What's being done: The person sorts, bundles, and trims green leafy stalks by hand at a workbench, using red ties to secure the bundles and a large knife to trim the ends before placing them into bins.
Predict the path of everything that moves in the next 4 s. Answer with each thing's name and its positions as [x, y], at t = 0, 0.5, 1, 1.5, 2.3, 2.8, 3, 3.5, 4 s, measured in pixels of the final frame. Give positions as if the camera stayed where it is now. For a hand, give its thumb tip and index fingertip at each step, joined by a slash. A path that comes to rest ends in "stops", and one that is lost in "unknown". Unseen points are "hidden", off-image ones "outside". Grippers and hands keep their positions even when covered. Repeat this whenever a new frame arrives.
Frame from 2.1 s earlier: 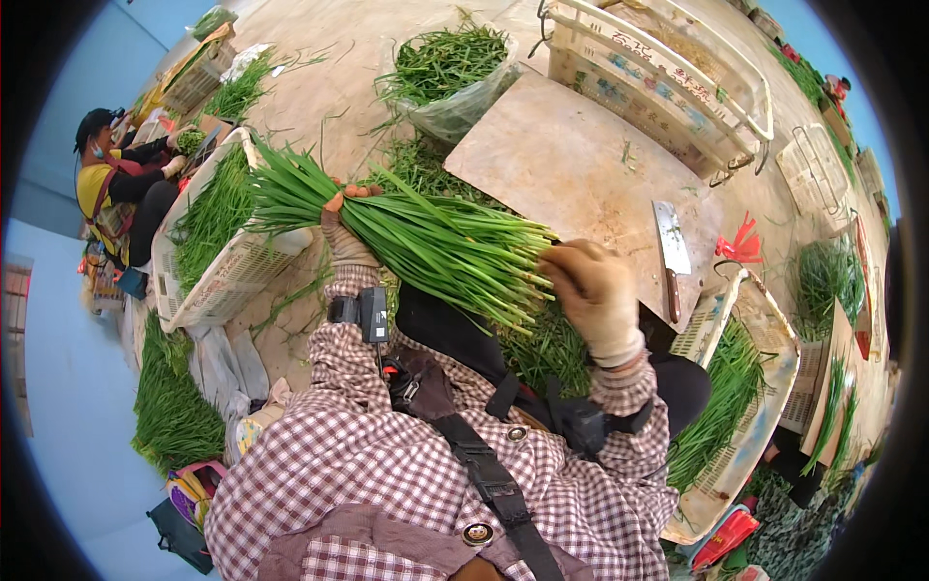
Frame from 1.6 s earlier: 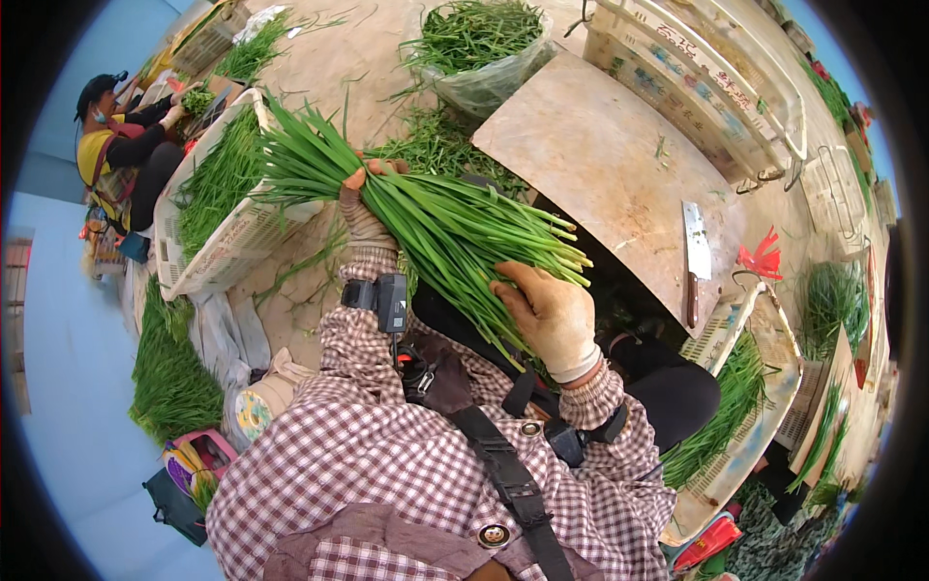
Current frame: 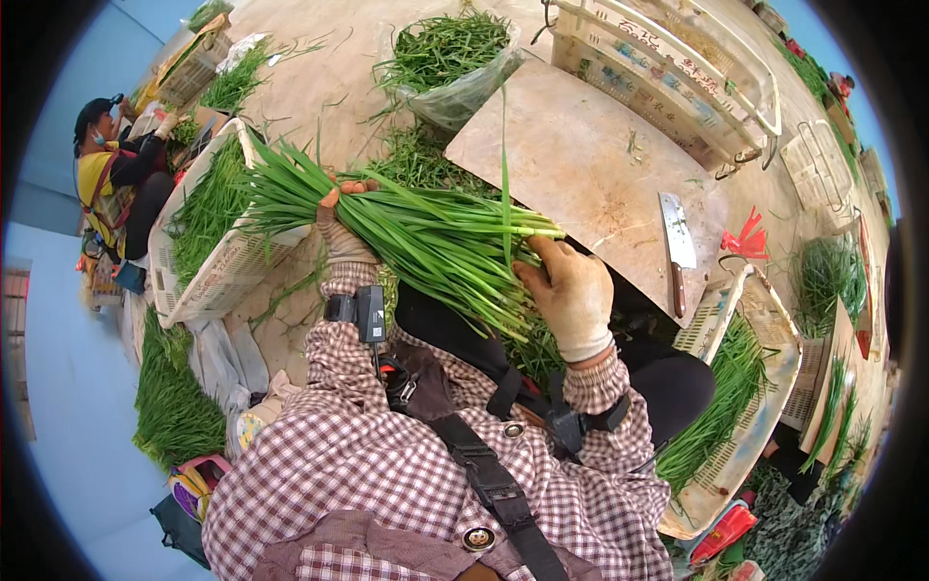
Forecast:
bunch of green stalks: [406, 232] [401, 232] [406, 224] [401, 232] [395, 237] [400, 232] [405, 225] [393, 213] [400, 202]
single green stalk: hidden hidden [562, 282] [544, 264] [642, 264] [522, 272] [618, 281] [642, 295] hidden
right hand: [524, 269]/[536, 251] [499, 253]/[514, 240] [590, 318]/[591, 304] [561, 272]/[558, 266] [588, 251]/[596, 237] [556, 248]/[548, 235] [604, 277]/[599, 272] [605, 266]/[590, 265] [456, 251]/[472, 258]

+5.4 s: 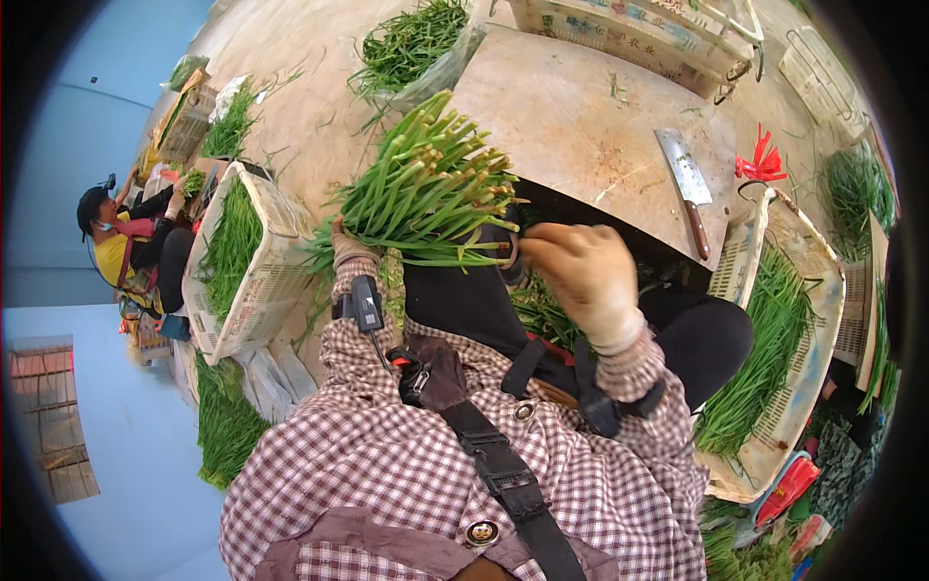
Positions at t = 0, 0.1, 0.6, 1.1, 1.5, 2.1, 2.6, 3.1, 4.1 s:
bunch of green stalks: [406, 196] [414, 197] [413, 198] [399, 184] [495, 127] [452, 76] [425, 145] [431, 171] [427, 195]
left hand: [336, 210]/[356, 202] [341, 205]/[364, 197] [341, 207]/[361, 197] [305, 169]/[317, 166] [498, 62]/[472, 42] [326, 66]/[353, 56] [323, 157]/[350, 144] [338, 181]/[360, 170] [343, 197]/[367, 184]
right hand: [550, 265]/[535, 247] [510, 254]/[493, 236] [605, 267]/[610, 254] [565, 195]/[571, 195] [634, 248]/[636, 249] [574, 243]/[590, 197] [635, 217]/[638, 214] [471, 367]/[464, 357] [529, 280]/[539, 276]

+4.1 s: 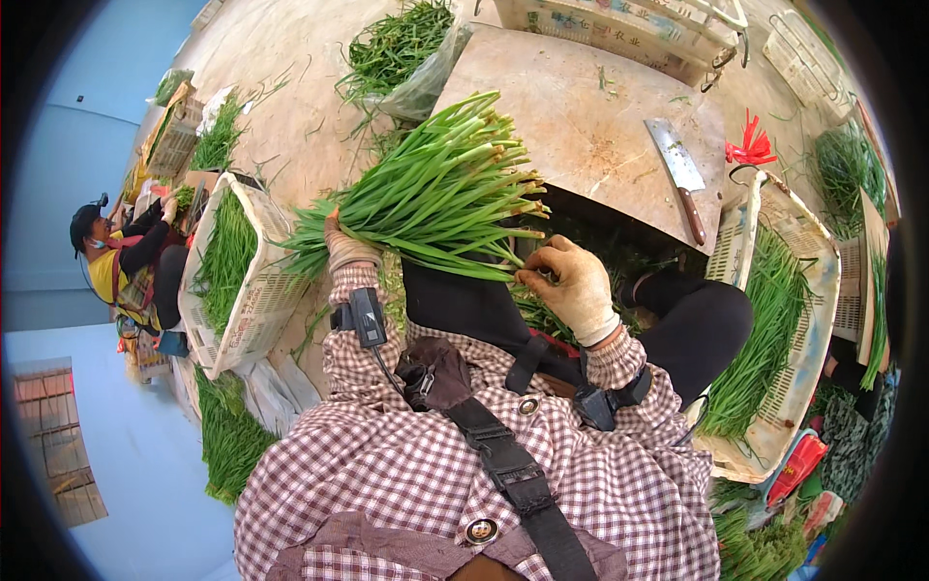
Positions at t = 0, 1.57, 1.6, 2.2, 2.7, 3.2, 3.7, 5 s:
bunch of green stalks: [417, 199] [402, 243] [405, 244] [407, 263] [401, 267] [404, 263] [408, 250] [407, 238]
left hand: [333, 206]/[356, 191] [333, 211]/[355, 195] [331, 212]/[353, 195] [330, 220]/[345, 197] [326, 222]/[339, 201] [322, 218]/[329, 203] stops
right hand: [523, 277]/[533, 273] [580, 226]/[582, 210] [565, 226]/[566, 210] [584, 231]/[577, 230] [489, 230]/[487, 230] [574, 271]/[572, 254] [564, 307]/[547, 292] [520, 266]/[526, 209]

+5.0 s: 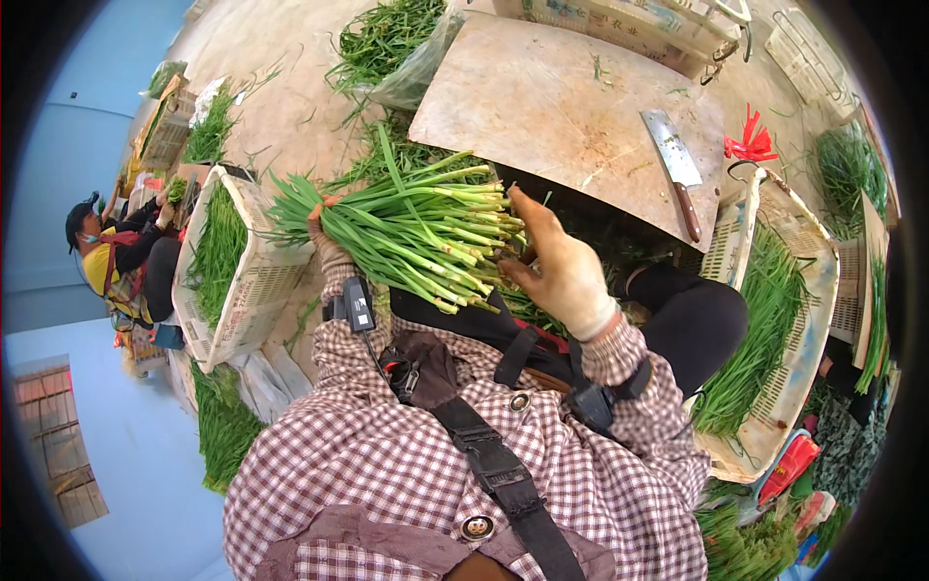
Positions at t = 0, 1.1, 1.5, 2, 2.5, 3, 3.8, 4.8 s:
bunch of green stalks: [399, 229] [392, 233] [409, 219] hidden hidden hidden [397, 205] [397, 210]
right hand: [511, 260]/[517, 203] [511, 243]/[520, 234] [612, 235]/[616, 224] [563, 251]/[565, 241] [478, 205]/[474, 196] [462, 224]/[469, 210] [607, 249]/[601, 216] [498, 209]/[502, 204]

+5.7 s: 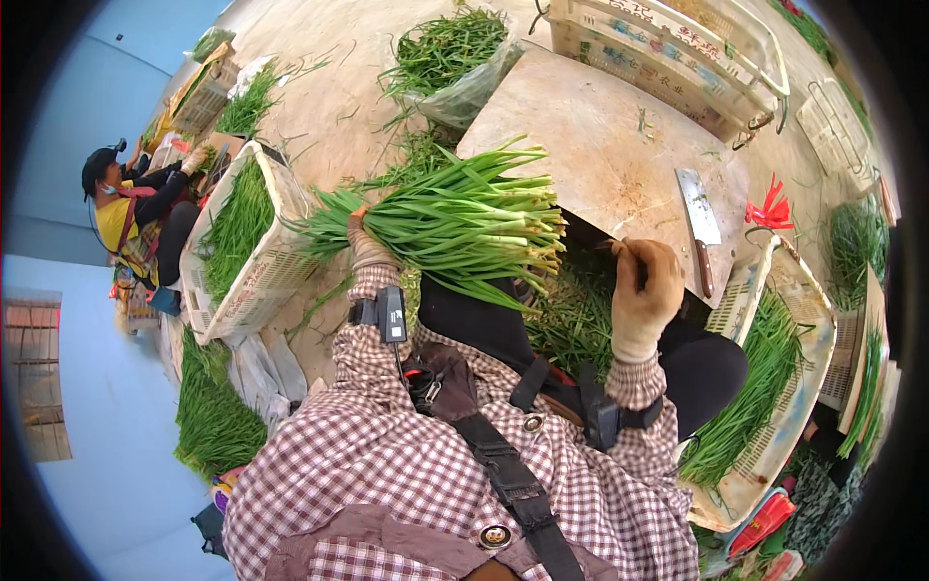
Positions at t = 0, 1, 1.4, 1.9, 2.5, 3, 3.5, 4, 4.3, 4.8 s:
bunch of green stalks: [436, 221] [424, 229] [406, 221] [468, 191] [455, 202] [417, 234] [465, 214] [477, 202] [471, 199] [428, 195]
red tie strip: hidden hidden hidden hidden [781, 184] [708, 149] [717, 169] [718, 172] [714, 169] [677, 210]
red tie strip: hidden hidden hidden hidden [784, 183] [709, 147] [713, 140] stops
left hand: [360, 202]/[381, 195] [345, 210]/[362, 202] [290, 195]/[313, 183] [379, 127]/[385, 100] [349, 139]/[355, 109] [302, 168]/[313, 137] [377, 134]/[386, 111] [394, 127]/[400, 108] [391, 128]/[397, 110] [322, 127]/[334, 110]
right hand: [615, 246]/[629, 248] [590, 236]/[591, 236] [695, 287]/[694, 276] [782, 243]/[786, 242] [848, 250]/[851, 234] [777, 167]/[771, 168] [770, 237]/[789, 233] [730, 198]/[726, 184] [716, 188]/[713, 185] [708, 164]/[701, 159]

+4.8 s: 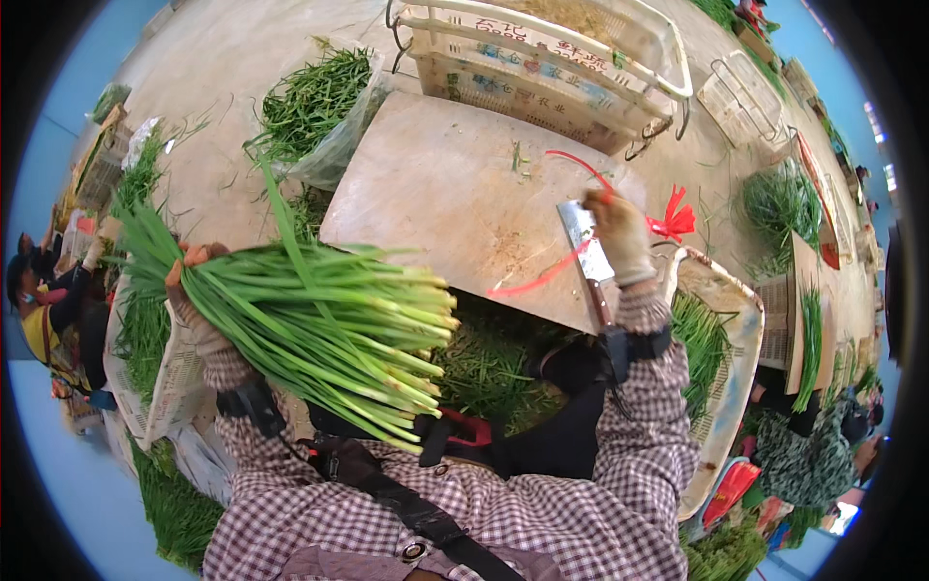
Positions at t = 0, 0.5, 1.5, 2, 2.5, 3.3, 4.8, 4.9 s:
bunch of green stalks: [290, 312] [390, 248] [406, 193] [395, 191] [399, 191] [409, 188] [403, 193] [396, 197]
red tie strip: [559, 264] [488, 207] [496, 158] [496, 158] [496, 158] [493, 182] [492, 192] [492, 192]
left hand: [176, 267]/[184, 242] [316, 163]/[331, 150] [364, 215]/[359, 162] [445, 269]/[455, 195] [452, 252]/[479, 186] [456, 234]/[470, 188] [458, 253]/[484, 192] [454, 250]/[480, 190]
right hand: [593, 204]/[585, 199] [481, 197]/[478, 204] [482, 255]/[459, 196] [481, 243]/[468, 189] [484, 188]/[491, 176] [449, 283]/[443, 264] [534, 204]/[534, 204] [553, 197]/[552, 195]

